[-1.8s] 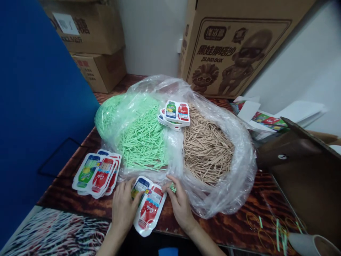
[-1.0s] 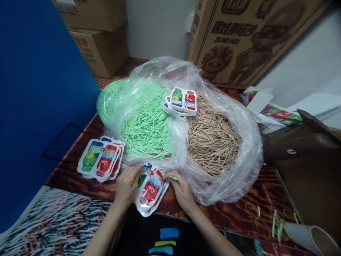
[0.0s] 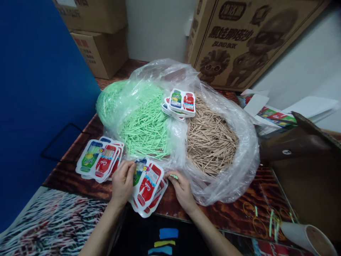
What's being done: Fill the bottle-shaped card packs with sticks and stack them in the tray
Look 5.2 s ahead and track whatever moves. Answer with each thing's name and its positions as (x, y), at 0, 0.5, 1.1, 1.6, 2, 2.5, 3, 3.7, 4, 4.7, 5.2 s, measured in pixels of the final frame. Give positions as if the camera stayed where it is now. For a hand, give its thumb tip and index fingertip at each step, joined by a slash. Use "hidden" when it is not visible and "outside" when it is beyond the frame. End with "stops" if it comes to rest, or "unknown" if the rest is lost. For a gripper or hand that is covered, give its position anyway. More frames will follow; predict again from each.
bottle-shaped card pack: (145, 183) (162, 191) (166, 192) (162, 184) (160, 182) (168, 179) (169, 176) (164, 173) (163, 169) (202, 144) (204, 144)
bunch of green sticks: (174, 177) (179, 166) (168, 158) (160, 165) hidden hidden hidden hidden hidden hidden hidden
bunch of brown sticks: hidden hidden hidden hidden hidden hidden (197, 154) (211, 157) (217, 158) (206, 165) (209, 159)
left hand: (134, 166)/(136, 169) (152, 175)/(155, 176) (157, 172)/(159, 174) (153, 167)/(157, 166) (160, 185)/(157, 188) (173, 184)/(172, 183) (172, 177)/(171, 177) (168, 176)/(164, 176) (167, 172)/(164, 170) (209, 145)/(205, 145) (211, 146)/(206, 144)
right hand: (169, 176)/(165, 179) (174, 166)/(169, 167) (166, 153)/(161, 157) (165, 172)/(158, 166) (171, 178)/(167, 176) (177, 176)/(181, 186) (192, 161)/(192, 160) (206, 153)/(211, 160) (216, 149)/(216, 154) (200, 163)/(200, 164) (203, 160)/(204, 165)

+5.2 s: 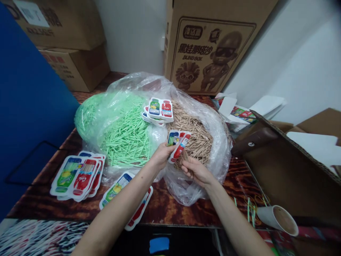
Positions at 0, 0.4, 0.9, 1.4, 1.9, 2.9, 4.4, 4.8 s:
bottle-shaped card pack: (178, 146) (164, 149) (136, 166) (147, 178) (126, 177) (128, 177) (134, 180) (132, 179)
bunch of brown sticks: (186, 159) (184, 155) (191, 153) (162, 189) (160, 189) (160, 189) (172, 156) (183, 168)
left hand: (183, 147)/(182, 146) (171, 151)/(171, 148) (142, 168)/(143, 165) (152, 180)/(154, 175) (132, 177)/(132, 172) (134, 177)/(133, 172) (138, 179)/(136, 175) (136, 178)/(136, 174)
right hand: (181, 161)/(183, 165) (182, 158)/(179, 155) (185, 154)/(184, 159) (155, 184)/(158, 189) (156, 189)/(153, 191) (157, 188)/(152, 193) (173, 158)/(175, 161) (178, 165)/(181, 171)

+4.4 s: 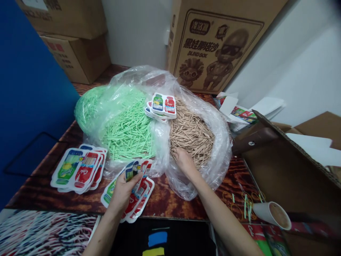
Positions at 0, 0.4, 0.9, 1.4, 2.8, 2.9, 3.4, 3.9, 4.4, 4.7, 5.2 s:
bottle-shaped card pack: (138, 174) (136, 173) (152, 182) (141, 179) (150, 184) (150, 184) (144, 176) (96, 173) (76, 164) stops
bunch of brown sticks: (175, 152) (187, 165) (163, 191) (169, 173) (163, 167) (163, 166) (149, 171) hidden hidden hidden hidden
left hand: (143, 173)/(140, 169) (140, 172)/(139, 168) (155, 183)/(155, 179) (143, 178)/(142, 178) (150, 181)/(150, 182) (150, 181)/(150, 182) (143, 174)/(143, 172) (92, 171)/(92, 170) (70, 160)/(53, 152) (63, 168)/(49, 161) (70, 168)/(64, 160)
right hand: (176, 155)/(177, 157) (182, 161)/(185, 167) (157, 190)/(157, 188) (166, 169)/(163, 172) (162, 156)/(161, 160) (162, 156)/(160, 160) (154, 170)/(152, 156) (150, 166)/(147, 167) (151, 156)/(150, 158) (144, 153)/(144, 154) (138, 155)/(136, 154)

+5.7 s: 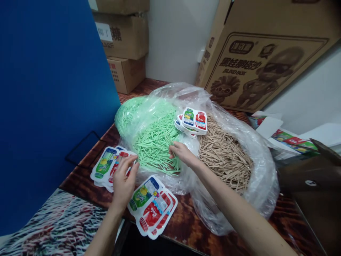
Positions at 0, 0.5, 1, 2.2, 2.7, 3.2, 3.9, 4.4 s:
bottle-shaped card pack: (149, 203) (149, 203) (149, 203) (156, 207) (155, 201) (154, 197) (170, 200) (177, 194)
bunch of green sticks: (173, 151) (170, 175) (184, 190) (185, 199) (185, 198) (179, 172) (178, 162) (174, 174)
left hand: (138, 163)/(139, 158) (172, 151)/(173, 158) (154, 171)/(157, 168) (151, 191)/(147, 183) (148, 187)/(148, 188) (144, 184)/(147, 182) (162, 184)/(165, 184) (165, 182)/(167, 179)
right hand: (171, 147)/(170, 152) (169, 177)/(168, 182) (179, 192)/(176, 194) (181, 197)/(175, 200) (180, 196)/(174, 198) (178, 176)/(173, 174) (179, 155)/(178, 158) (182, 187)/(176, 169)

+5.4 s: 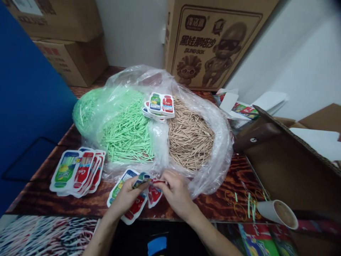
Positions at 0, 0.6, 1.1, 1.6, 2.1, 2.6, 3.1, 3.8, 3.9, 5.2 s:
bottle-shaped card pack: (148, 188) (152, 182) (147, 181) (146, 180) (160, 155) (169, 155) (131, 165) (126, 171) (125, 170) (130, 174)
bunch of brown sticks: hidden hidden (186, 153) (188, 154) (187, 152) (178, 178) (163, 186) (164, 191) (164, 189) (168, 179)
left hand: (149, 184)/(147, 188) (155, 179)/(154, 184) (151, 179)/(150, 183) (150, 180)/(147, 185) (166, 155)/(165, 150) (173, 156)/(169, 160) (138, 164)/(137, 159) (133, 170)/(130, 164) (132, 170)/(130, 164) (134, 173)/(134, 170)
right hand: (156, 180)/(161, 188) (182, 162)/(184, 161) (180, 161)/(180, 159) (184, 152)/(186, 156) (183, 149)/(184, 151) (171, 171)/(171, 175) (159, 184)/(156, 181) (158, 187)/(153, 187) (157, 186)/(153, 190) (160, 179)/(156, 182)

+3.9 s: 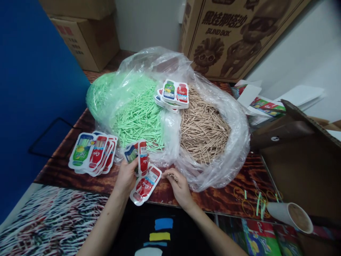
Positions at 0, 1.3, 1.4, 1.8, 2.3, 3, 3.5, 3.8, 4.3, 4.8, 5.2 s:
bottle-shaped card pack: (137, 156) (142, 161) (143, 162) (150, 166) (154, 167) (153, 168) (160, 171) (161, 173) (159, 172) (156, 167) (144, 169)
bunch of brown sticks: (174, 178) (179, 169) (182, 169) (203, 151) (186, 142) (194, 146) (183, 150) (173, 149) (176, 153) (163, 162) hidden
left hand: (144, 156)/(142, 151) (146, 160)/(146, 157) (147, 161)/(147, 158) (155, 166)/(152, 169) (160, 167)/(158, 169) (158, 167)/(158, 167) (163, 171)/(163, 170) (163, 172)/(161, 173) (164, 171)/(162, 170) (159, 167)/(158, 164) (145, 164)/(148, 167)
right hand: (167, 175)/(163, 178) (171, 168)/(167, 171) (173, 168)/(169, 170) (202, 149)/(204, 155) (189, 146)/(185, 147) (191, 143)/(190, 148) (183, 140)/(182, 141) (174, 135)/(173, 140) (175, 144)/(169, 150) (167, 164)/(163, 164) (154, 171)/(147, 169)

